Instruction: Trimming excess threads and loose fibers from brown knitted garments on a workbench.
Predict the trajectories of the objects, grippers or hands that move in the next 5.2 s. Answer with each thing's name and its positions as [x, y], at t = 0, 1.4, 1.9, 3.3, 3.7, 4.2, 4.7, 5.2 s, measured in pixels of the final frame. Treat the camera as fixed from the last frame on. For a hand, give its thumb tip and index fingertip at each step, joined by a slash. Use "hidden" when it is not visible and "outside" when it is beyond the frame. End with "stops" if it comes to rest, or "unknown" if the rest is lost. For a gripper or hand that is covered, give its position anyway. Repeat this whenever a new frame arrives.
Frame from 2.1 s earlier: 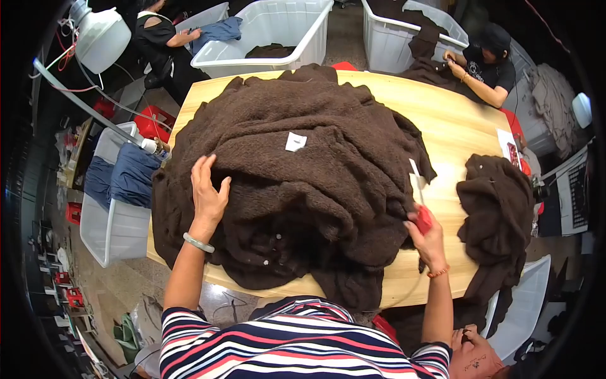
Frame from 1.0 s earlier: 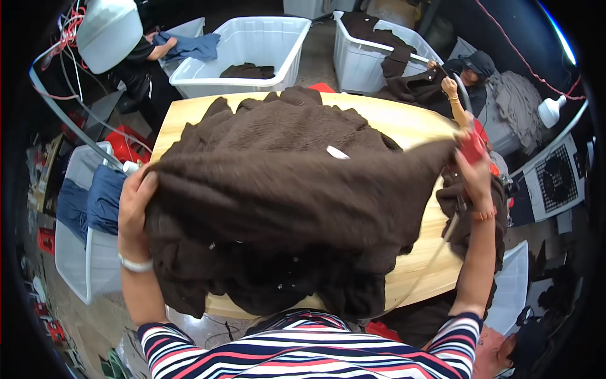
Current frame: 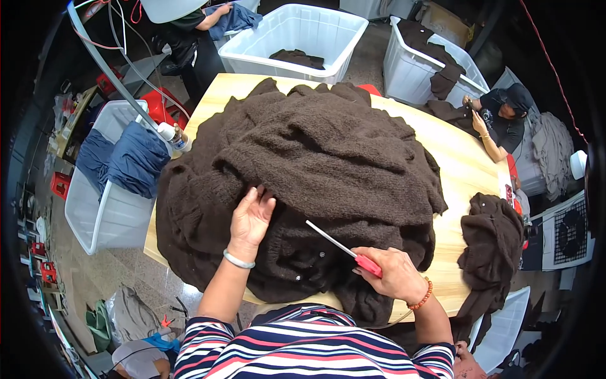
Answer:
red-handled air blow gun: [366, 264] [344, 267] [367, 274] [374, 279] [357, 273] [383, 258] [433, 259] [414, 264]
brown knitted cardigan: [322, 171] [331, 179] [343, 181] [327, 173] [318, 178] [314, 170] [349, 181] [367, 189]
left hand: [253, 191]/[254, 186] [285, 203]/[292, 197] [296, 201]/[300, 195] [300, 214]/[307, 215] [286, 209]/[287, 212] [222, 144]/[216, 137] [322, 263]/[336, 256] [347, 192]/[340, 169]
right hand: [358, 273]/[357, 252] [338, 273]/[343, 261] [360, 283]/[364, 270] [365, 285]/[367, 271] [352, 278]/[352, 265] [375, 263]/[380, 248] [423, 260]/[429, 247] [404, 269]/[412, 255]

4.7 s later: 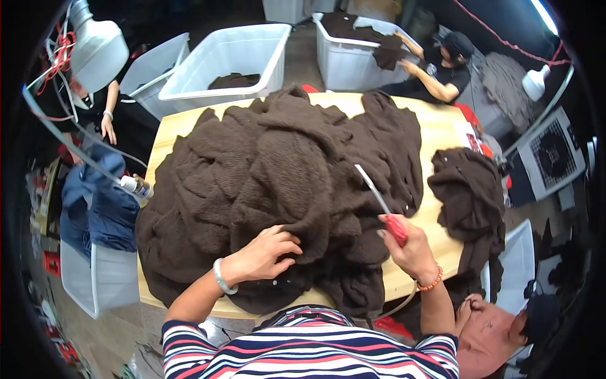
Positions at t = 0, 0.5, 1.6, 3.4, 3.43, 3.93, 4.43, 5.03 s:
red-handled air blow gun: [394, 227] [376, 238] [396, 154] [369, 228] [370, 224] [365, 201] [362, 205] [362, 257]
brown knitted cardigan: [289, 180] [299, 180] [313, 178] [310, 177] [309, 177] [311, 173] [312, 174] [308, 185]
left hand: [288, 262]/[298, 252] [286, 190]/[275, 171] [314, 231]/[314, 222] [295, 151]/[289, 153] [296, 146]/[290, 147] [299, 143]/[299, 141] [298, 155]/[300, 152] [289, 196]/[288, 201]
right hand: [384, 231]/[386, 217] [367, 245]/[371, 230] [386, 162]/[387, 151] [364, 238]/[363, 221] [364, 234]/[364, 218] [363, 213]/[365, 199] [359, 220]/[366, 210] [363, 263]/[364, 251]

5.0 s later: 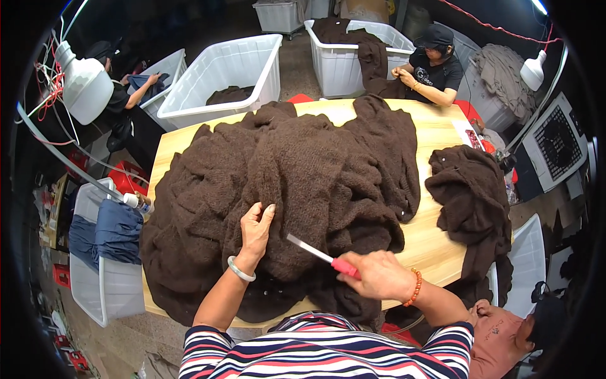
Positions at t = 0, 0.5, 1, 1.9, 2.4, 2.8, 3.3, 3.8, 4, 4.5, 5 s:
red-handled air blow gun: [344, 267] [338, 293] [346, 288] [337, 267] [441, 242] [481, 227] [447, 265] [442, 238] [444, 244] [420, 228] [419, 241]
brown knitted cardigan: [301, 194] [306, 193] [303, 197] [241, 194] [429, 154] [480, 189] [455, 195] stops
brown knitted cardigan: [386, 147] [386, 147] [386, 147] [386, 147] [392, 150] [395, 152] [384, 144] [357, 126] [301, 156] [304, 165] [309, 189]
left hand: [273, 209]/[272, 213] [271, 221]/[270, 208] [281, 235]/[273, 219] [192, 206]/[193, 167] [416, 240]/[458, 203] [402, 221]/[413, 191] [387, 196]/[386, 196] [344, 102]/[348, 80] [170, 167]/[169, 148] [320, 169]/[306, 142] [270, 285]/[278, 272]
right hand: [343, 274]/[346, 262] [339, 295]/[341, 280] [345, 296]/[344, 279] [333, 273]/[330, 257] [465, 176]/[467, 155] [475, 222]/[474, 224] [441, 265]/[446, 259] [436, 240]/[441, 234] [439, 247]/[442, 240] [415, 233]/[420, 221] [413, 247]/[417, 232]

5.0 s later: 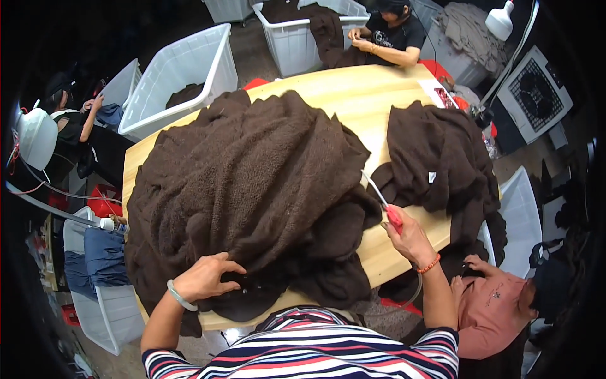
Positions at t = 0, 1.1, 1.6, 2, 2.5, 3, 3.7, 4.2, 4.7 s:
red-handled air blow gun: [393, 217] [335, 276] [354, 249] [325, 227] [402, 221] [367, 240] [384, 242] [321, 237] [328, 236]
brown knitted cardigan: [265, 180] [271, 181] [281, 171] [291, 173] [294, 177] [296, 177] [250, 191] [246, 205] [249, 196]
left hand: [239, 288]/[244, 273] [273, 223]/[273, 218] [294, 208]/[289, 203] [304, 225]/[302, 224] [300, 219]/[287, 206] [304, 204]/[303, 203] [295, 251]/[293, 240] [197, 269]/[210, 268] [166, 251]/[167, 243]
right hand: [387, 224]/[390, 207] [336, 283]/[332, 263] [349, 262]/[350, 243] [320, 234]/[314, 209] [392, 225]/[395, 214] [360, 254]/[361, 238] [377, 251]/[373, 235] [311, 243]/[300, 224] [316, 243]/[308, 224]

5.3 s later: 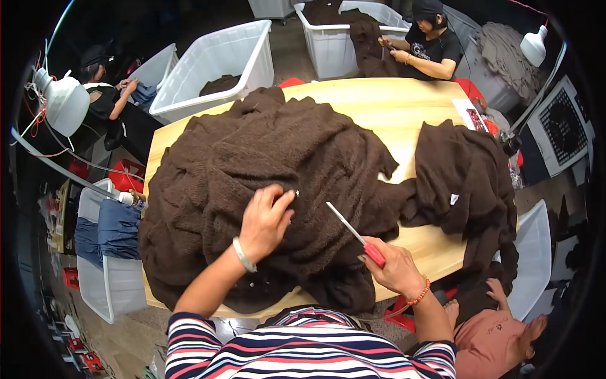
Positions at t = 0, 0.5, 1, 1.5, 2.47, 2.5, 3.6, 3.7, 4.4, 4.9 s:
red-handled air blow gun: [373, 253] [346, 245] [335, 238] [338, 255] [331, 218] [331, 218] [339, 222] [344, 233] [331, 241] [305, 270]
left hand: [290, 212]/[292, 193] [287, 197]/[286, 170] [287, 196]/[284, 167] [278, 218]/[280, 201] [280, 187]/[280, 181] [279, 186]/[280, 181] [281, 182]/[277, 171] [285, 206]/[283, 193] [261, 189]/[256, 174] [265, 196]/[266, 188]
right hand: [363, 258]/[366, 239] [341, 252]/[344, 237] [332, 247]/[337, 236] [334, 264]/[337, 250] [327, 228]/[337, 222] [328, 228]/[337, 223] [334, 230]/[339, 221] [339, 241]/[342, 230] [327, 247]/[333, 238] [308, 276]/[311, 266]

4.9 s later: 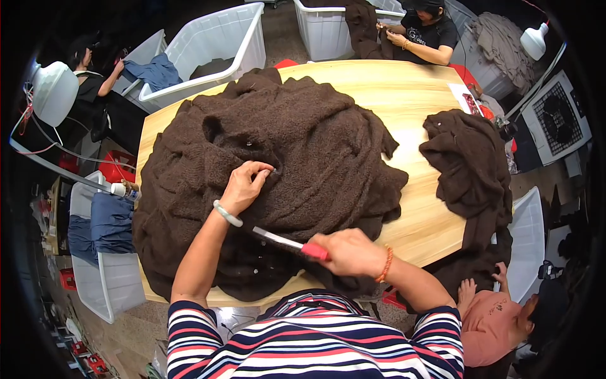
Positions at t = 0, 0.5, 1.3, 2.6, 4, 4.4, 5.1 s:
red-handled air blow gun: [313, 251] [250, 283] hidden hidden [257, 286] stops
brown knitted cardigan: [294, 166] [293, 166] [285, 173] [311, 162] [265, 164] [269, 170] [256, 173]
left hand: [268, 175]/[269, 166] [253, 209]/[259, 191] [313, 246]/[302, 215] [312, 259]/[323, 241] [226, 219]/[226, 210] [235, 189]/[235, 182] [223, 194]/[224, 195]
right hand: [317, 257]/[320, 246] [252, 293]/[248, 282] [307, 191]/[306, 181] [383, 147]/[382, 144] [330, 164]/[342, 167] [342, 150]/[342, 144] [229, 200]/[235, 197]

